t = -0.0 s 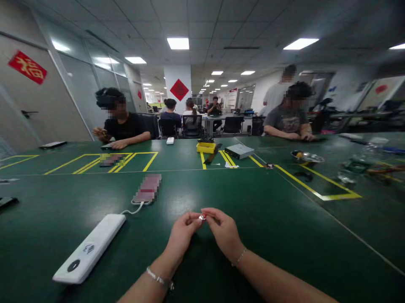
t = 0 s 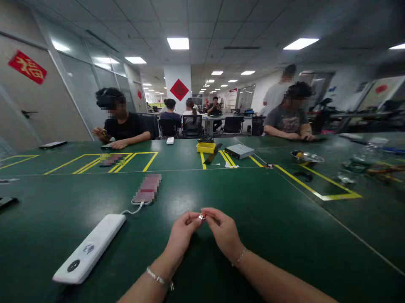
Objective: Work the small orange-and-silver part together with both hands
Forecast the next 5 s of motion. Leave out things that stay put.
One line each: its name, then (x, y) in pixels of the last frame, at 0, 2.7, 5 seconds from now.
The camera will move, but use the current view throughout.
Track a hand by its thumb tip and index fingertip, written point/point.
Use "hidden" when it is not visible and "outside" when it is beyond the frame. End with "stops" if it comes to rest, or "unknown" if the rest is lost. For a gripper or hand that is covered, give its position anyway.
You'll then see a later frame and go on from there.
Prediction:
left hand: (202, 219)/(203, 217) (204, 233)/(208, 225) (208, 238)/(213, 227)
right hand: (207, 216)/(202, 210) (310, 203)/(311, 197) (307, 196)/(308, 196)

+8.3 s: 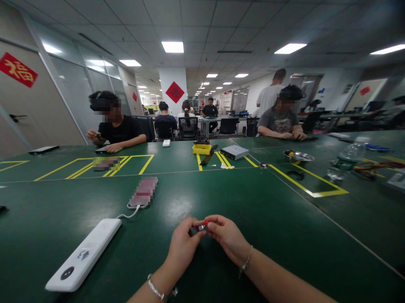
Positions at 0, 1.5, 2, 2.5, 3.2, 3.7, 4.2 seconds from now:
small orange plastic piece: (206, 222) (242, 205) hidden hidden hidden hidden hidden
left hand: (203, 231)/(203, 228) (199, 231)/(199, 218) (196, 225)/(197, 220) (199, 231)/(202, 223) (211, 248)/(213, 226) (211, 250)/(213, 229) (209, 243)/(212, 228)
right hand: (208, 226)/(206, 221) (241, 202)/(240, 201) unknown

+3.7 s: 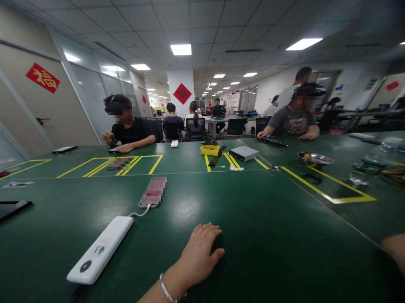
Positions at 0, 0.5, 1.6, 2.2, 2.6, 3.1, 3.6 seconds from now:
left hand: (221, 253)/(223, 232) (219, 247)/(222, 231) (225, 256)/(228, 252) (214, 235)/(217, 236) (210, 229)/(213, 229) (210, 229)/(213, 222) (216, 232)/(216, 232)

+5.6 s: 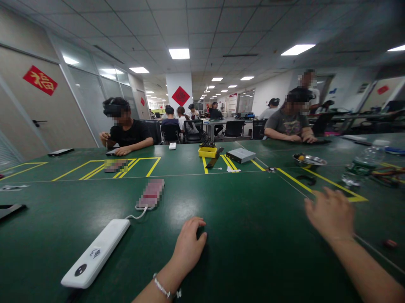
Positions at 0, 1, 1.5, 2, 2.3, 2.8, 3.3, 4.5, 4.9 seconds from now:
small silver metal piece: hidden hidden hidden hidden hidden (197, 221) (197, 220) (209, 229) (207, 228)
small orange plastic piece: (390, 244) (390, 244) (390, 244) (390, 244) (390, 244) hidden hidden (218, 225) (217, 222)
left hand: (202, 235)/(207, 226) (205, 233)/(209, 223) (204, 234)/(208, 224) (207, 235)/(209, 225) (217, 249)/(217, 238) (198, 220)/(199, 216) (198, 218)/(200, 217) (208, 227)/(210, 226) (209, 233)/(208, 227)

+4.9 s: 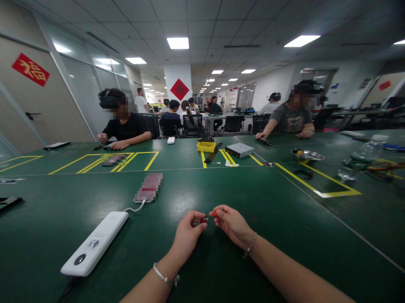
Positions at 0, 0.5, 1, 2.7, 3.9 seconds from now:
small orange plastic piece: (215, 213) (210, 219) (205, 218) hidden hidden
left hand: (207, 225)/(206, 219) (206, 224)/(206, 220) (204, 223)/(203, 220) (201, 225)/(202, 212) (205, 235)/(208, 217)
right hand: (216, 210)/(216, 211) (209, 215)/(211, 220) (210, 217)/(204, 220) (273, 199)/(273, 190) unknown

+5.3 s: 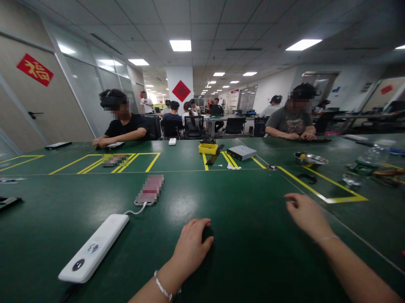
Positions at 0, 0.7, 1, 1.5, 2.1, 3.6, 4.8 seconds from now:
small silver metal piece: hidden hidden (201, 221) (199, 219) (204, 219) (206, 221) (214, 220)
small orange plastic piece: hidden outside hidden hidden hidden (210, 221) (217, 220)
left hand: (210, 239)/(211, 222) (214, 241)/(222, 235) (200, 222)/(203, 219) (199, 218)/(199, 213) (203, 220)/(206, 217) (206, 224)/(207, 224) (211, 233)/(209, 221)
right hand: (289, 201)/(286, 199) (221, 232)/(216, 224) (299, 199)/(299, 196) (342, 222)/(339, 223) (210, 221)/(210, 217) (211, 224)/(207, 219) (218, 214)/(217, 213)

